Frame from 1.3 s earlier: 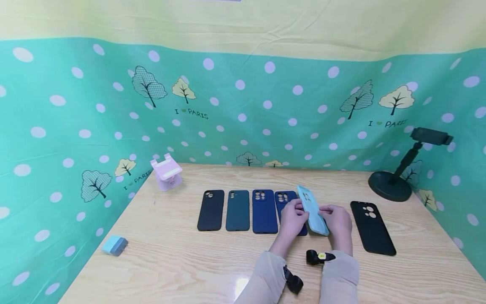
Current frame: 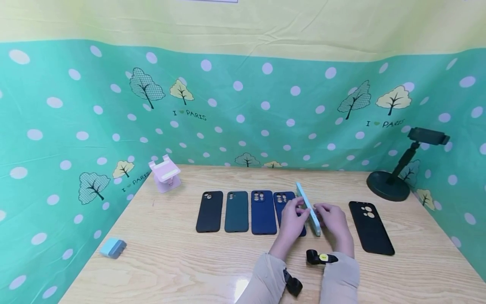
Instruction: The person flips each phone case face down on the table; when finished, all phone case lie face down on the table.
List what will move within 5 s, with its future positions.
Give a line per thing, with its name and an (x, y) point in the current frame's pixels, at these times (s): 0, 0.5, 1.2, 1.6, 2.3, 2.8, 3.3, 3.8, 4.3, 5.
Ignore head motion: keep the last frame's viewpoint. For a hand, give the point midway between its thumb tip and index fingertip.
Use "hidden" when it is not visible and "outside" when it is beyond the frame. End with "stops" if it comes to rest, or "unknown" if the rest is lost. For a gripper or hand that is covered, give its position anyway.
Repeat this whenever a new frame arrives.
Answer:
large black phone case: (371, 227) (371, 227) (371, 227) (371, 227) (371, 227) (369, 227) (371, 228) (359, 222) (353, 216) (343, 212)
left hand: (306, 204) (308, 207) (309, 211) (309, 212) (309, 214) (329, 213) (342, 214) (343, 223) unknown
right hand: (314, 207) (310, 204) (323, 207) (328, 212) (328, 216) (360, 213) (384, 226) (370, 218) (363, 215) (349, 214)

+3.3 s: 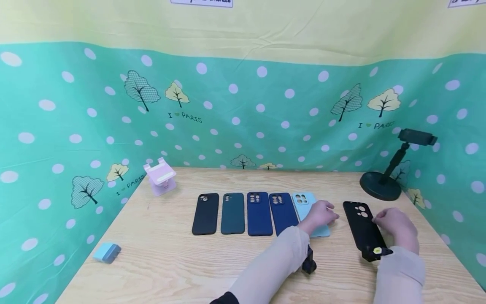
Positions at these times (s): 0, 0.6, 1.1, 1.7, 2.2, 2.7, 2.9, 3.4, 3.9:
large black phone case: (364, 227) (353, 222) (347, 215) (338, 211) (333, 210) (334, 209) (333, 209) (334, 208) (339, 209)
right hand: (377, 225) (363, 218) (357, 215) (344, 214) (336, 213) (334, 210) (335, 205) (334, 204) (347, 206)

